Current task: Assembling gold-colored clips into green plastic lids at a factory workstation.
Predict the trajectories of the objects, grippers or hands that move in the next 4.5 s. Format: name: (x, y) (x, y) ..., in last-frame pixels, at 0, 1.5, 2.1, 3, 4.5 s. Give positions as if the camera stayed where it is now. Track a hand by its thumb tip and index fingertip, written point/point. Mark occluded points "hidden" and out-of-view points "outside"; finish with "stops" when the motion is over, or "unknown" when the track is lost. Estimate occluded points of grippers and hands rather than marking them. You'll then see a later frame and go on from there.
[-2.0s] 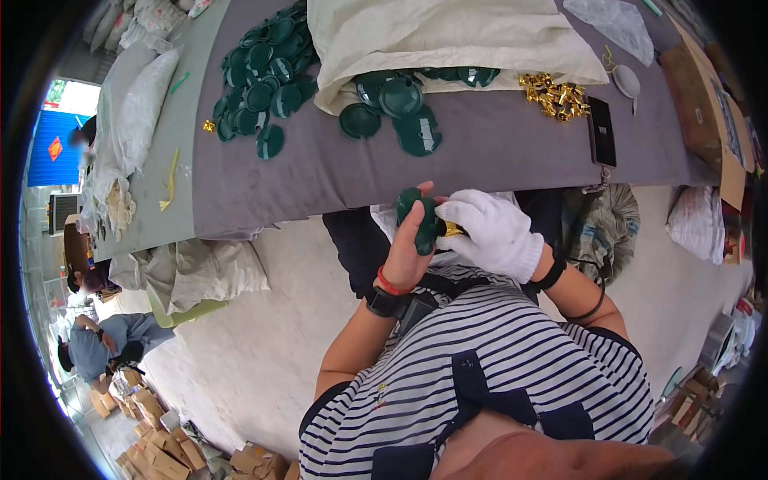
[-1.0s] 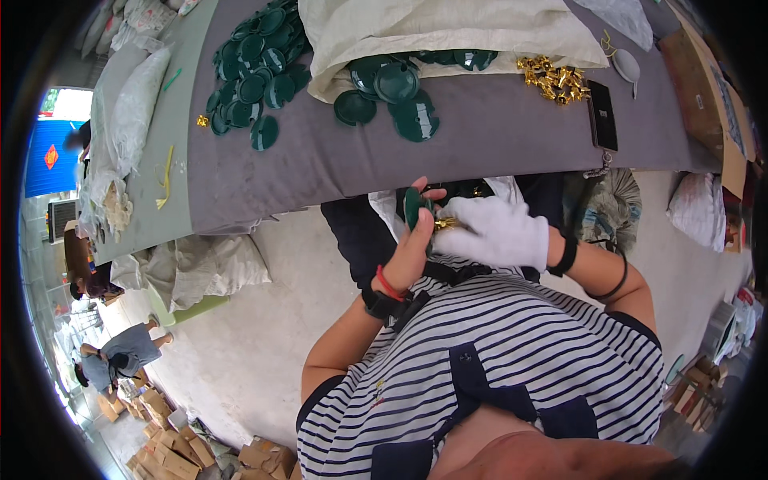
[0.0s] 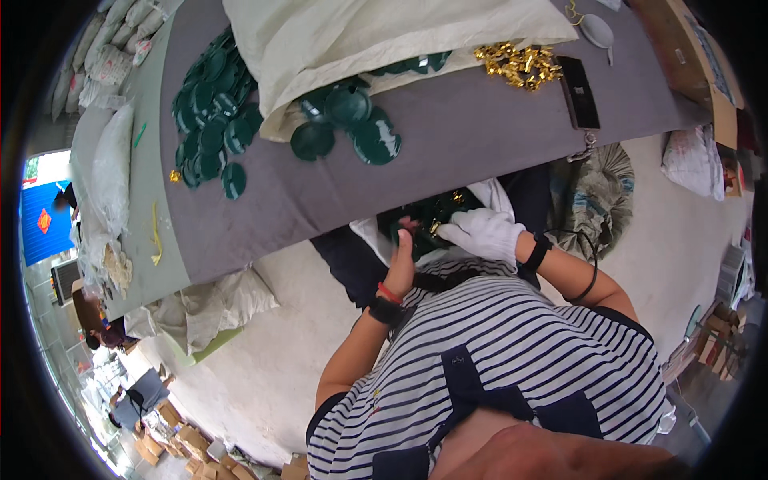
few green plastic lids: (414, 238) (407, 252) (412, 259) hidden hidden
gold clip: (436, 227) (417, 255) (424, 268) hidden hidden
left hand: (408, 230)/(414, 218) (385, 250)/(414, 204) (392, 248)/(427, 219) (382, 225)/(363, 214) (365, 217)/(353, 209)
right hand: (451, 233)/(465, 238) (440, 261)/(425, 264) (439, 282)/(454, 254) (497, 197)/(511, 178) (480, 206)/(491, 191)

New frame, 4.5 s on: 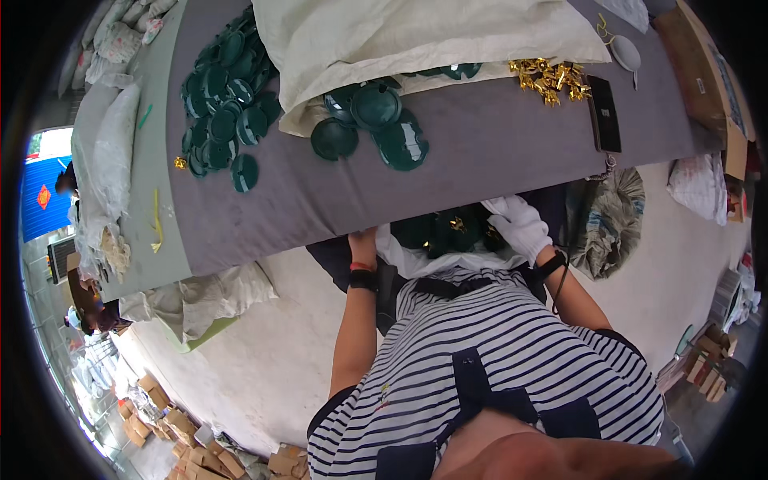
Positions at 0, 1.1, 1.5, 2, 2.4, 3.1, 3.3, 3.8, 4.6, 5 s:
white woven sack: (446, 240) (445, 257) (457, 236) (446, 231) (444, 237) (448, 251) (448, 247) (462, 256) (461, 249) (465, 254)
left hand: (376, 219)/(363, 208) (363, 261)/(364, 255) (364, 227)/(365, 220) (385, 182)/(385, 168) (395, 203)/(388, 190) (373, 225)/(366, 217) (361, 240)/(379, 229) (374, 271)/(366, 268) (375, 240)/(373, 233) (357, 237)/(345, 233)
right hand: (496, 217)/(507, 202) (540, 232)/(537, 211) (499, 210)/(497, 194) (492, 187)/(486, 166) (479, 198)/(482, 181) (529, 216)/(534, 194) (524, 252)/(530, 228) (562, 224)/(550, 217) (527, 222)/(531, 208) (546, 198)/(555, 186)

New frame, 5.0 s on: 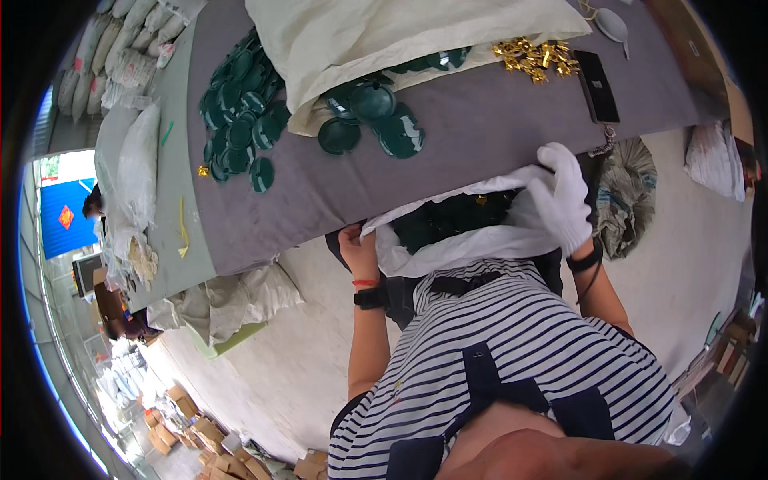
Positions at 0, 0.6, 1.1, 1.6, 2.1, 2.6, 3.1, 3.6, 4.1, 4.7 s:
white woven sack: (462, 226) (475, 223) (478, 234) stops
small bunch of green lids: (366, 100) (366, 100) (405, 100) (417, 112) (380, 103) (333, 176) (328, 166) stops
stack of green plastic lids: hidden hidden hidden hidden hidden (385, 155) (389, 152) (380, 181) (384, 238) (369, 248)
green plastic lid: (402, 138) (402, 138) (433, 163) (432, 175) (423, 162) (482, 97) (451, 91) (432, 113) hidden hidden
green plastic lid: hidden hidden hidden (452, 93) (452, 93) (452, 93) (443, 90) (424, 107) hidden hidden
green plastic lid: hidden hidden hidden hidden (414, 142) (414, 142) (414, 142) (414, 142) (414, 142) (398, 153)
left hand: (373, 228)/(362, 225) (391, 212)/(356, 191) (427, 116)/(384, 89) (434, 128)/(400, 91) (383, 98)/(354, 97) (336, 176)/(311, 172) (400, 171)/(386, 137) (369, 189)/(381, 169) (364, 241)/(379, 207) (332, 251)/(361, 219)
right hand: (544, 171)/(551, 157) (465, 238)/(459, 225) (466, 202)/(460, 183) (446, 193)/(457, 162) (434, 167)/(452, 152) (502, 99)/(503, 111) (458, 100)/(468, 86) (451, 129)/(435, 113) (394, 178)/(397, 127) (384, 159)/(383, 143)

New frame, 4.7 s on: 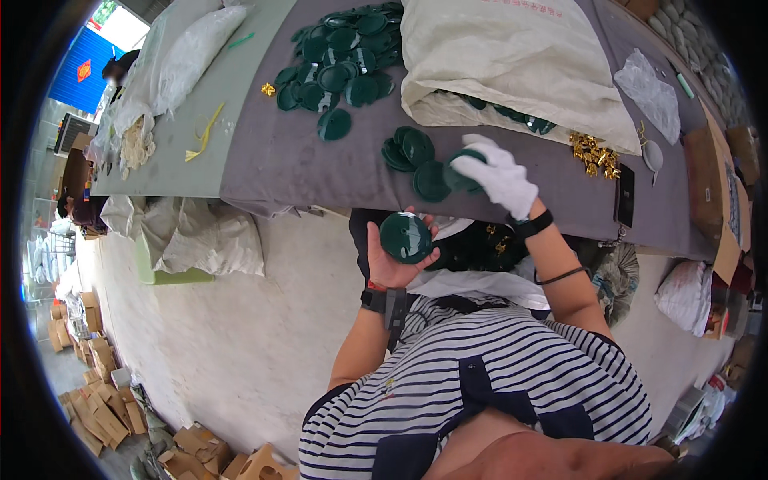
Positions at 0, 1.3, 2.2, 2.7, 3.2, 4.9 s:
stack of green plastic lids: (406, 238) (477, 222) (460, 231) (468, 231) (482, 234) (478, 274)
handful of gold clips: (598, 156) (598, 156) (595, 152) (593, 150) (529, 239) (518, 286)
left hand: (376, 222)/(416, 207) (476, 206)/(495, 198) (454, 214)/(476, 205) (462, 215)/(483, 204) (492, 228)/(495, 201) (496, 299)/(501, 249)
right hand: (467, 166)/(467, 154) (591, 159)/(607, 152) (594, 154)/(596, 148) (595, 155)/(598, 143) (547, 216)/(529, 211) (511, 266)/(512, 280)

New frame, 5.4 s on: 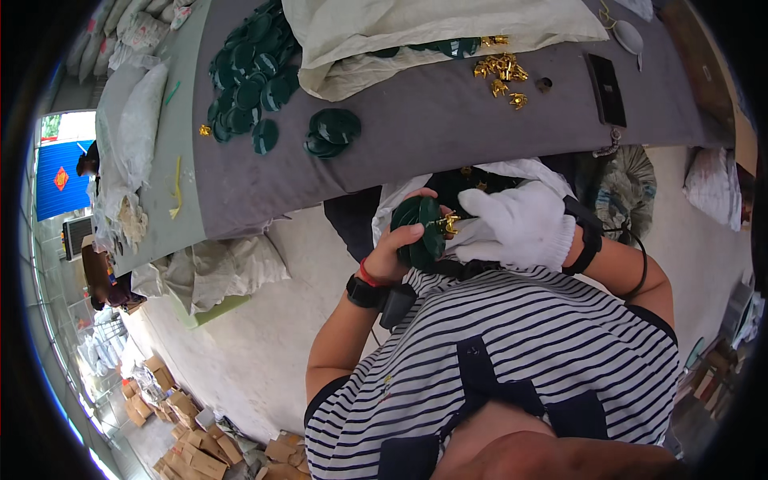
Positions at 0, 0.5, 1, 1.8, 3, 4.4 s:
stack of green plastic lids: (419, 232) (435, 246) (455, 233) (449, 202) (433, 196) (436, 196)
handful of gold clips: (449, 224) (460, 240) hidden hidden hidden hidden
left hand: (420, 225)/(436, 191) (445, 237)/(457, 214) (476, 247)/(469, 210) (454, 192)/(454, 174) (436, 181)/(438, 154) (432, 168)/(429, 148)
right hand: (472, 249)/(480, 208) (464, 254)/(481, 232) (492, 246)/(479, 232) (473, 195)/(475, 207) (452, 180)/(455, 183) (448, 190)/(448, 178)

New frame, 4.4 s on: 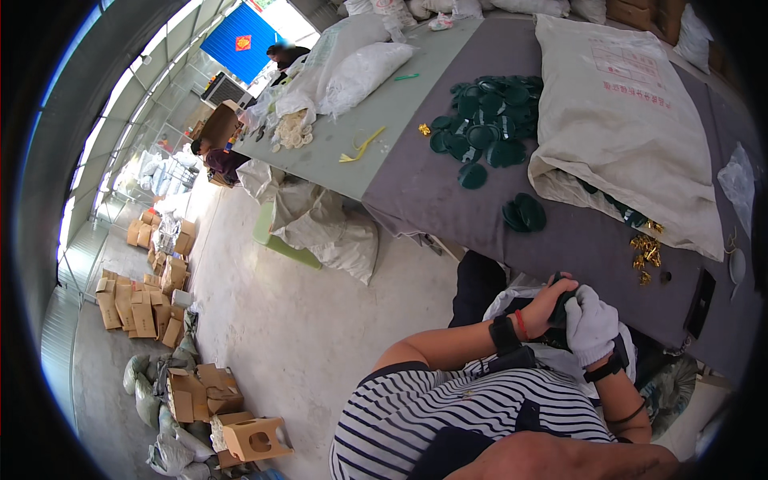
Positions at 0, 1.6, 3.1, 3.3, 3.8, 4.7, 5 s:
stack of green plastic lids: (560, 304) (541, 316) (553, 305) (554, 302) (553, 299) (533, 308) (563, 293)
small dark metal ring: (665, 277) (665, 277) (665, 277) (665, 277) (665, 277) (670, 277) (588, 299)
left hand: (575, 282)/(577, 269) (548, 332)/(551, 296) (562, 321)/(569, 277) (562, 320)/(570, 273) (568, 294)/(573, 280) (546, 315)/(542, 289) (567, 280)/(582, 274)
right hand: (577, 302)/(581, 295) (577, 326)/(571, 327) (558, 337)/(558, 333) (563, 331)/(562, 329) (563, 333)/(574, 325) (668, 276)/(675, 277) (593, 308)/(601, 290)

